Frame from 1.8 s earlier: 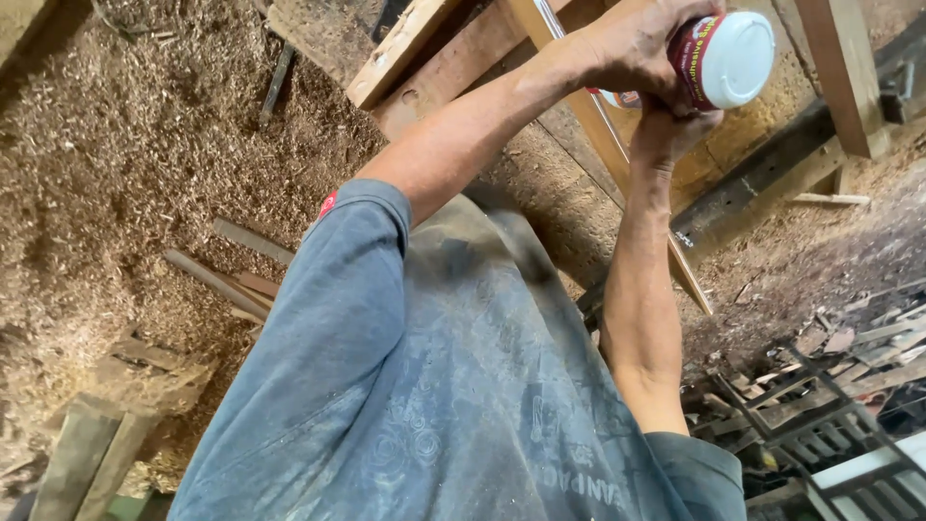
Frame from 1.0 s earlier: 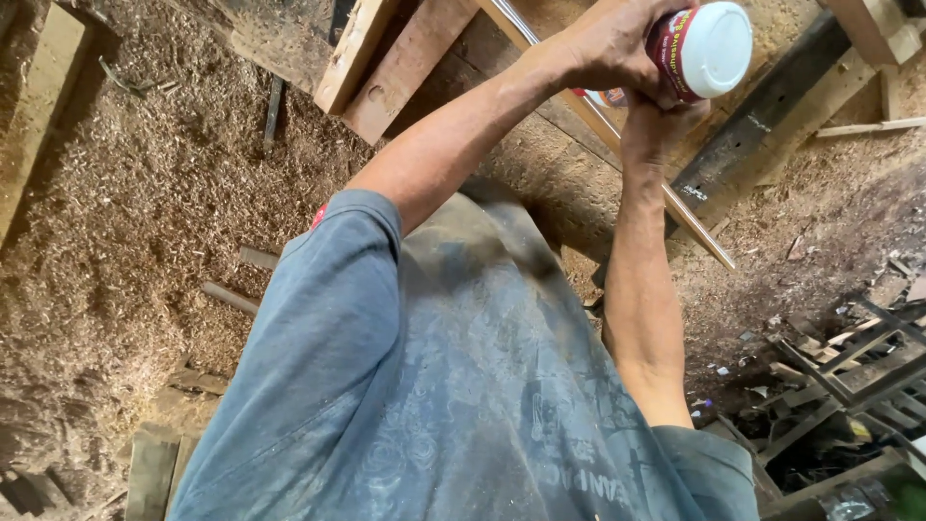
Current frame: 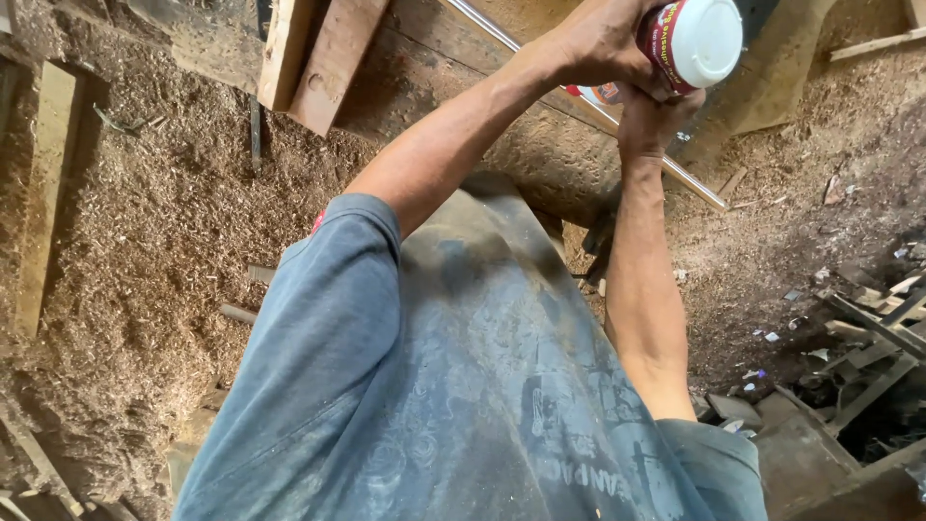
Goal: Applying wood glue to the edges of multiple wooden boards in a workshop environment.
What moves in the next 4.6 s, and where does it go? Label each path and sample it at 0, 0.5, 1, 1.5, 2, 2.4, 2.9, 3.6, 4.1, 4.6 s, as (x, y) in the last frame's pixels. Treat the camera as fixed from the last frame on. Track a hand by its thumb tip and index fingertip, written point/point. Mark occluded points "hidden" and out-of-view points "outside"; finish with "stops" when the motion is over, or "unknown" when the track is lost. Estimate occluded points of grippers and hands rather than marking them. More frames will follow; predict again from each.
white glue bottle with red cap: (654, 58) (689, 89) (728, 118) (720, 113) (741, 142) (757, 165) (770, 196) (781, 235) (805, 268) (665, 330)
left hand: (666, 102)/(697, 12) (702, 133)/(741, 45) (736, 151)/(764, 93) (731, 146)/(755, 87) (753, 177)/(777, 123) (763, 201)/(795, 148) (770, 227)/(814, 176) (777, 264)/(811, 219) (814, 266)/(846, 219) (531, 116)/(557, 67)
right hand: (616, 55)/(661, 36) (657, 79)/(699, 73) (704, 105)/(737, 96) (694, 106)/(722, 96) (709, 138)/(741, 124) (730, 154)/(763, 143) (750, 189)/(783, 183) (764, 222)/(804, 220) (812, 268)/(796, 261) (689, 347)/(682, 329)

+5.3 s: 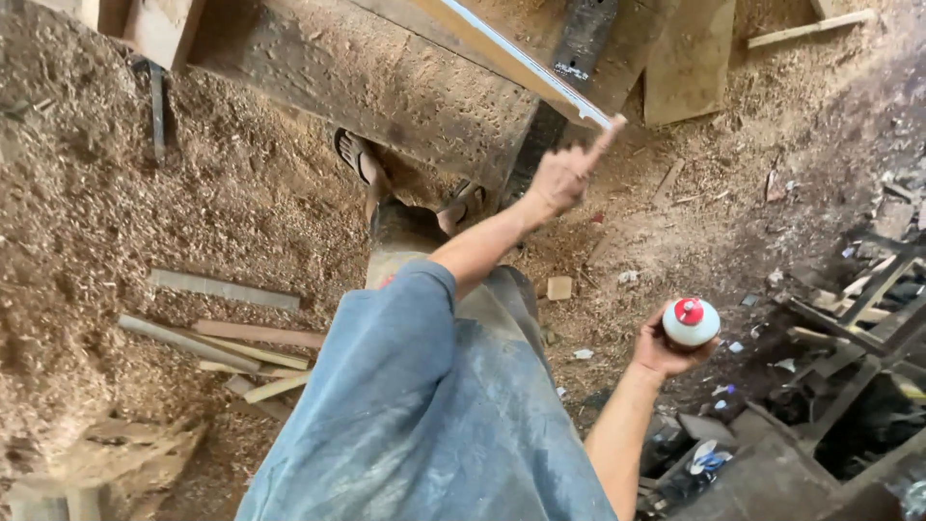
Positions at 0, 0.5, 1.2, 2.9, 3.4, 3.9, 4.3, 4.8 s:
white glue bottle with red cap: (689, 326) (685, 280) (678, 265) (534, 153) (539, 145) (557, 164) (531, 139) (233, 55)
left hand: (580, 165)/(619, 124) (517, 110)/(537, 54) (588, 151)/(589, 119) unknown
right hand: (717, 336)/(701, 312) (714, 283)/(692, 266) (710, 266)/(683, 246) (560, 146)/(542, 121) (567, 137)/(550, 109) (585, 167)/(566, 131) (557, 140)/(528, 114) (229, 17)/(220, 25)

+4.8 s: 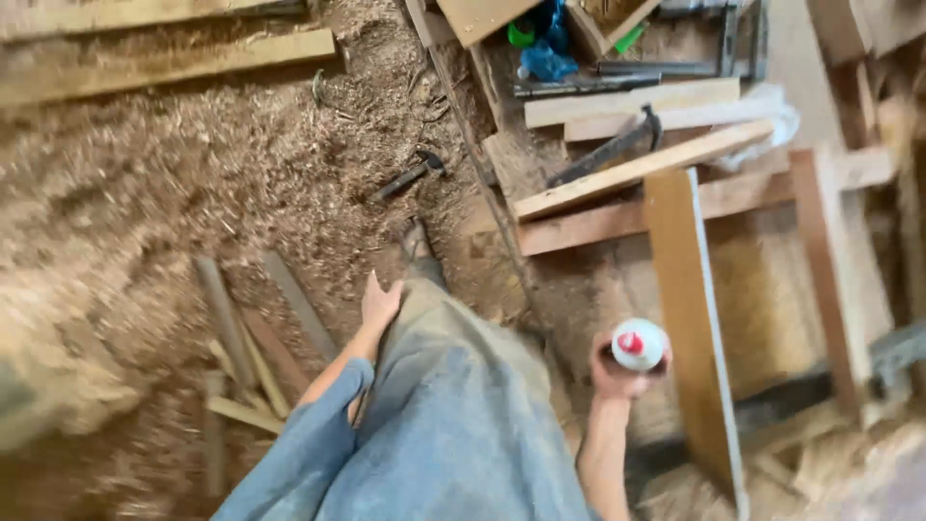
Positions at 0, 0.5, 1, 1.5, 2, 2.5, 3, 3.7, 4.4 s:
white glue bottle with red cap: (638, 347) (603, 366) (667, 482) (658, 474) (653, 475) (711, 446) (749, 411) (654, 214) outside
orange-brown wooden board with white marks: (694, 333) (694, 333) (694, 333) (670, 318) (665, 322) (719, 308) (757, 283) (753, 294) (753, 294)
yellow and gray-brown wooden board: (485, 14) (485, 14) (485, 14) (485, 14) (485, 14) (485, 14) (485, 14) (485, 14) outside
left hand: (399, 278)/(372, 267) (485, 147)/(486, 147) (658, 121)/(637, 129) (622, 172)/(630, 149) (616, 175)/(631, 140) (680, 174)/(695, 142) (731, 150)/(749, 140) (426, 19)/(415, 21) (401, 17)/(406, 34)
right hand: (665, 346)/(642, 329) (623, 387)/(606, 347) (681, 509)/(672, 453) (682, 500)/(655, 452) (667, 496)/(646, 465) (728, 463)/(707, 430) (761, 429)/(756, 413) (676, 224)/(660, 199) outside

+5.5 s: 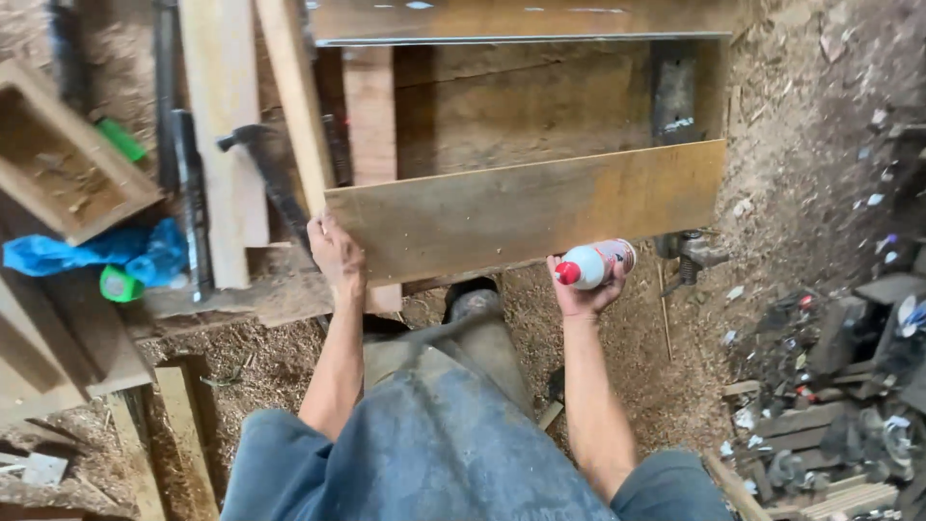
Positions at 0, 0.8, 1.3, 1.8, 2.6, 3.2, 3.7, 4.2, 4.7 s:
white glue bottle with red cap: (595, 265) (650, 305) (675, 265) (521, 184) (486, 181) (522, 179) (614, 175) (700, 170) (718, 161)
yellow and gray-brown wooden board: (528, 210) (563, 192) (510, 218) (529, 221) (522, 226) hidden hidden hidden (563, 216)
left hand: (323, 215)/(328, 217) (497, 192)/(497, 152) (423, 221)/(439, 198) (410, 233)/(409, 191) (380, 225)/(340, 209) unknown
right hand: (621, 260)/(598, 254) (683, 310)/(639, 286) (668, 277)/(687, 231) (500, 203)/(517, 162) (478, 211)/(480, 181) (506, 208)/(507, 170) (588, 202)/(598, 163) (673, 195)/(683, 158) (717, 171)/(708, 146)

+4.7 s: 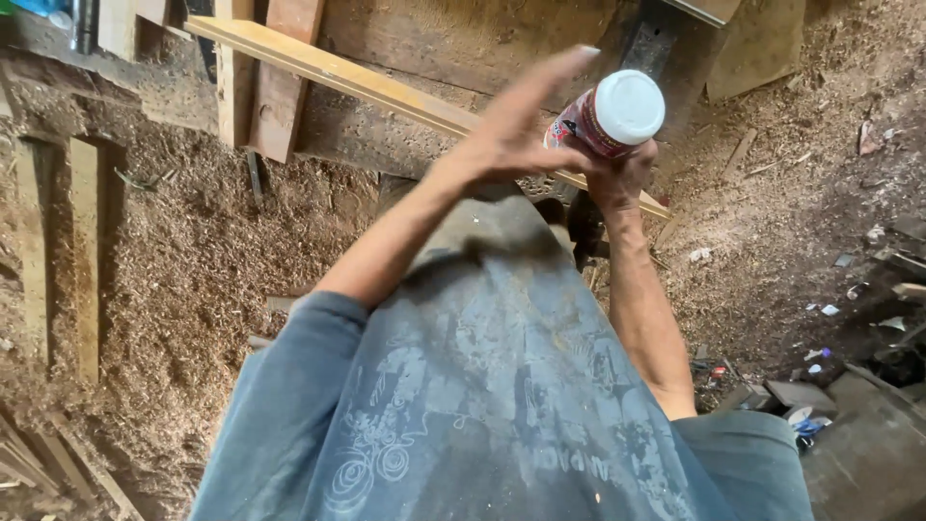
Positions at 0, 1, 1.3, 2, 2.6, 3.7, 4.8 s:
white glue bottle with red cap: (603, 122) (687, 156) (712, 165) (742, 188) (649, 119) outside outside
yellow and gray-brown wooden board: (420, 106) (420, 106) (420, 106) (420, 106) (420, 106) (396, 105) (420, 104)
left hand: (578, 160)/(579, 52) (704, 177)/(754, 81) (719, 192)/(775, 95) (749, 209)/(809, 120) (669, 138)/(700, 17) (217, 69)/(171, 9) (237, 64)/(187, 8)
right hand: (594, 129)/(604, 103) (654, 159)/(685, 136) (685, 163)/(720, 137) (721, 178)/(755, 157) (615, 122)/(640, 93) outside (290, 24)/outside

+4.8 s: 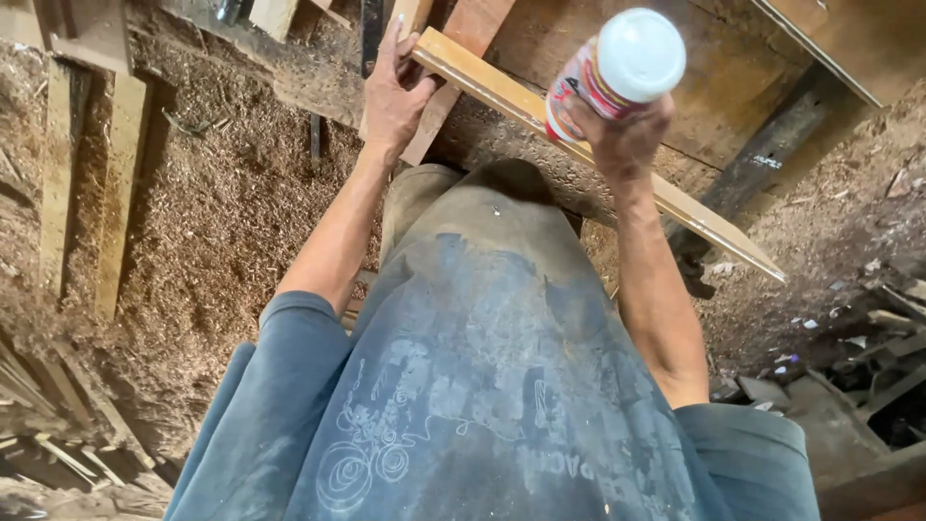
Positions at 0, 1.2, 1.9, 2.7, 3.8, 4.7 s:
white glue bottle with red cap: (611, 80) outside outside (700, 112) (772, 180) (779, 194)
yellow and gray-brown wooden board: (596, 148) (601, 156) (609, 162) (602, 151) stops
left hand: (425, 80)/(395, 18) (433, 80)/(397, 13) (420, 79)/(399, 6) (414, 74)/(393, 4) (409, 74)/outside (411, 73)/outside
right hand: (566, 98)/(609, 51) outside (488, 17)/outside (653, 114)/(721, 82) (734, 173)/(806, 164) (742, 182)/(822, 196)

